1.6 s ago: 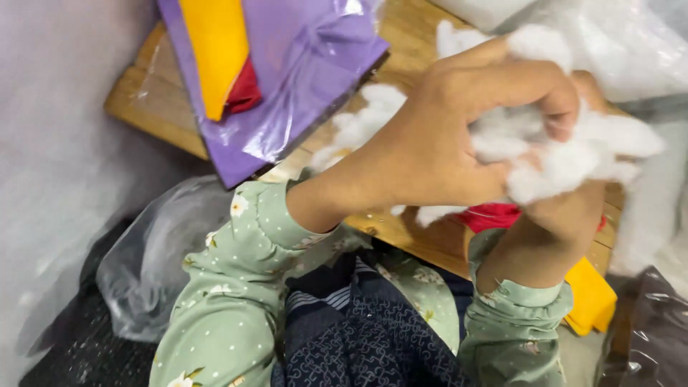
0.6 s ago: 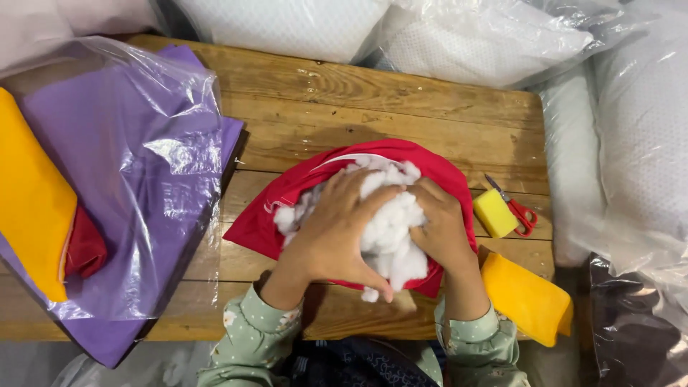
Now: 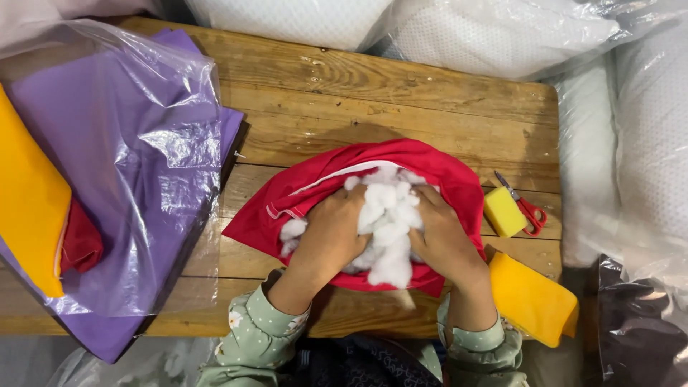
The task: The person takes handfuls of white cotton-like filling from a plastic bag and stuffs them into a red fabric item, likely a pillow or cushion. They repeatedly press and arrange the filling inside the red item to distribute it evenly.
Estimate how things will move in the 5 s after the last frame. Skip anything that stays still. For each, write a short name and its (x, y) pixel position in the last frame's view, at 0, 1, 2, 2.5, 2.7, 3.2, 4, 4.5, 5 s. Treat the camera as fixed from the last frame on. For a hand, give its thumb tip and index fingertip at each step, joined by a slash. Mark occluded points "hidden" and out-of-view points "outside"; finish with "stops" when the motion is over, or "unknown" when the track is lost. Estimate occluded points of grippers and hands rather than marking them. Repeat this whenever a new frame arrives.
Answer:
red fabric cushion cover: (365, 210) (372, 213) (370, 217) (373, 223) (356, 225) (319, 279) (307, 301) (340, 326) (366, 280)
handful of white filling: (387, 220) (396, 222) (395, 228) (416, 217) (398, 226) hidden hidden hidden hidden
left hand: (366, 231)/(366, 199) (361, 230)/(379, 189) (372, 221)/(380, 207) (388, 245)/(406, 177) (394, 251)/(409, 177) (384, 211)/(397, 197) (291, 218)/(285, 183) (313, 245)/(288, 203) (367, 214)/(381, 189)
right hand: (413, 224)/(401, 197) (403, 276)/(404, 193) (416, 228)/(413, 219) (407, 256)/(463, 211) (381, 248)/(406, 214) (409, 242)/(424, 213) (323, 260)/(331, 211) (326, 282)/(322, 237) (394, 245)/(386, 181)

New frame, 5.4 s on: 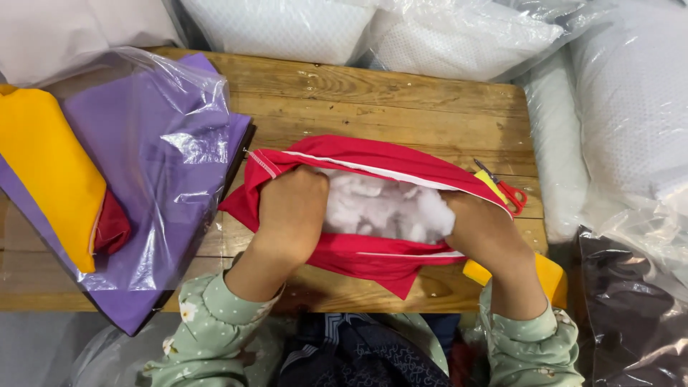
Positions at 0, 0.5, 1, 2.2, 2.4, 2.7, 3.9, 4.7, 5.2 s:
red fabric cushion cover: (371, 210) (369, 207) (366, 167) (354, 162) (355, 166) (353, 166) (351, 159) stops
handful of white filling: hidden hidden hidden hidden hidden hidden hidden (176, 335) (153, 346)
left hand: (305, 191)/(311, 199) (317, 256)/(325, 240) (309, 191)/(338, 119) (357, 192)/(349, 163) (321, 188)/(312, 171) (353, 219)/(352, 174) outside/(100, 385) (164, 364)/(129, 314) (172, 385)/(127, 332)
right hand: (442, 224)/(432, 210) (422, 234)/(407, 178) (418, 182)/(411, 170) (375, 206)/(363, 167) (398, 193)/(389, 162) (386, 182)/(367, 158) (207, 347)/(203, 343) (217, 334)/(187, 317) (161, 350)/(156, 348)

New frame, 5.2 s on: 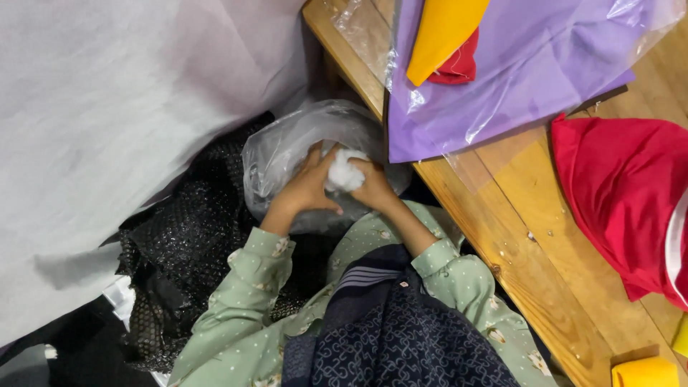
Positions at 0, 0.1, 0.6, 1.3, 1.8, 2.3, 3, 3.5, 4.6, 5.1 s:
red fabric cushion cover: (629, 199) (629, 199) (629, 199) (629, 199) (629, 199) (629, 199) (637, 201) (648, 205) (641, 206) (684, 210)
handful of white filling: (344, 172) (343, 177) (527, 250) outside outside outside outside outside hidden hidden
left hand: (339, 215)/(340, 144) (346, 227)/(335, 146) (519, 308)/(573, 181) outside outside outside outside outside outside outside
right hand: (340, 178)/(342, 175) (334, 187)/(341, 184) (491, 257)/(509, 245) outside outside outside outside outside outside outside

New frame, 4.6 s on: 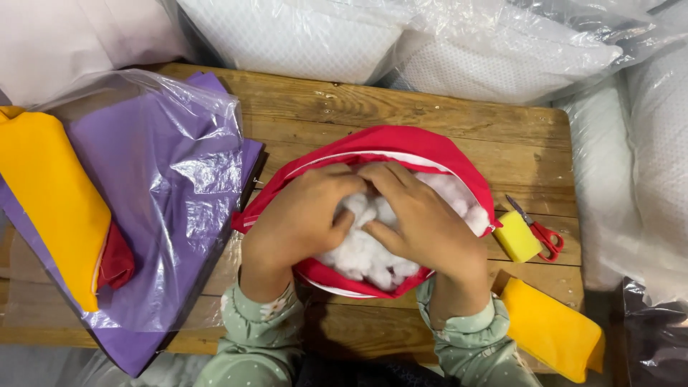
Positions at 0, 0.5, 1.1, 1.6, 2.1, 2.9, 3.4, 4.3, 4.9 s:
red fabric cushion cover: (371, 207) (373, 203) (371, 203) (359, 201) (347, 194) (352, 191) (348, 190) (342, 181) (370, 230)
left hand: (351, 213)/(360, 200) (329, 227)/(327, 164) (336, 200)/(344, 178) (367, 240)/(328, 210) (349, 208)/(347, 174) (313, 232)/(322, 197) (312, 215)/(314, 191) (291, 232)/(291, 214) (307, 270)/(310, 255)
right hand: (368, 225)/(359, 185) (418, 200)/(418, 159) (417, 195)/(396, 175) (417, 218)/(397, 203) (464, 189)/(465, 176) (408, 186)/(394, 170) (379, 199)/(368, 184) (461, 181)/(486, 141) (485, 296)/(516, 262)

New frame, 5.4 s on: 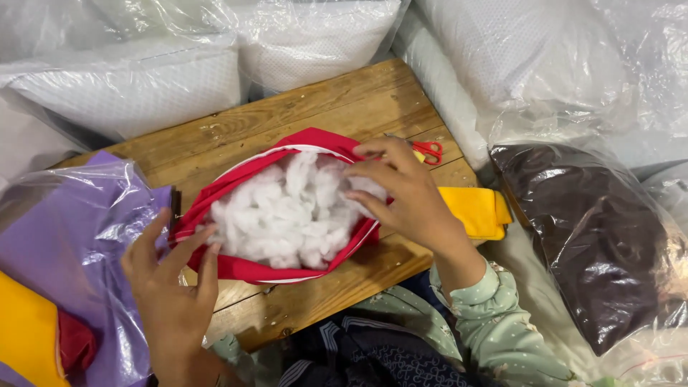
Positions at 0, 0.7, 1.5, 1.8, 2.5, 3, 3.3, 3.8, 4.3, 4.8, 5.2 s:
red fabric cushion cover: (285, 204) (289, 213) (292, 209) (296, 202) (318, 181) stops
handful of white filling: hidden hidden hidden hidden hidden hidden hidden outside outside outside (257, 226)
left hand: (213, 246)/(209, 230) (260, 252)/(253, 233) (267, 247)/(260, 226) (284, 247)/(272, 214) (259, 284)/(251, 275) outside outside outside outside outside (191, 358)/(178, 336)
right hand: (345, 194)/(344, 174) (327, 205)/(314, 196) (326, 206)/(319, 196) (332, 191)/(325, 186) (314, 229)/(294, 218) outside outside outside outside outside (292, 317)/(256, 255)

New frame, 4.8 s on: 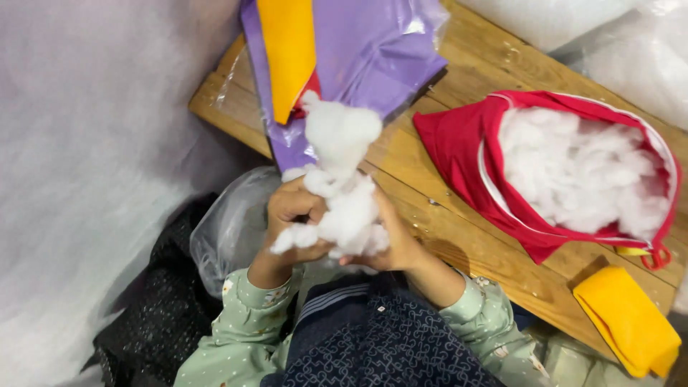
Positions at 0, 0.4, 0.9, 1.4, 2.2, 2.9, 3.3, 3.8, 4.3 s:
red fabric cushion cover: (554, 172) (554, 172) (554, 172) (506, 189) (491, 190) (513, 199) (528, 207) (516, 199) (500, 194)
handful of white filling: (339, 183) outside (586, 139) (535, 153) (571, 182) (549, 171) (559, 168) (551, 172) (541, 174)
tiny white filling scrap: hidden hidden hidden hidden (575, 87) (575, 87) (544, 114) (585, 101) (654, 102)
small white filling tuft: hidden hidden hidden hidden (628, 120) (628, 120) (628, 120) (628, 120) (661, 103)
left hand: (348, 236)/(312, 233) (663, 211)/(599, 182) (541, 152)/(559, 143) (576, 169)/(596, 83) (522, 163)/(530, 173) (540, 70)/(552, 48) (531, 128)/(551, 116) (593, 91)/(586, 95) (656, 116)/(651, 105)
right hand: (342, 270)/(348, 183) (525, 245)/(556, 179) (569, 170)/(567, 149) (543, 189)/(555, 185) (603, 176)/(638, 132) (560, 180)/(566, 154) (569, 170)/(571, 152) (573, 175)/(577, 161) (567, 177)/(568, 173)

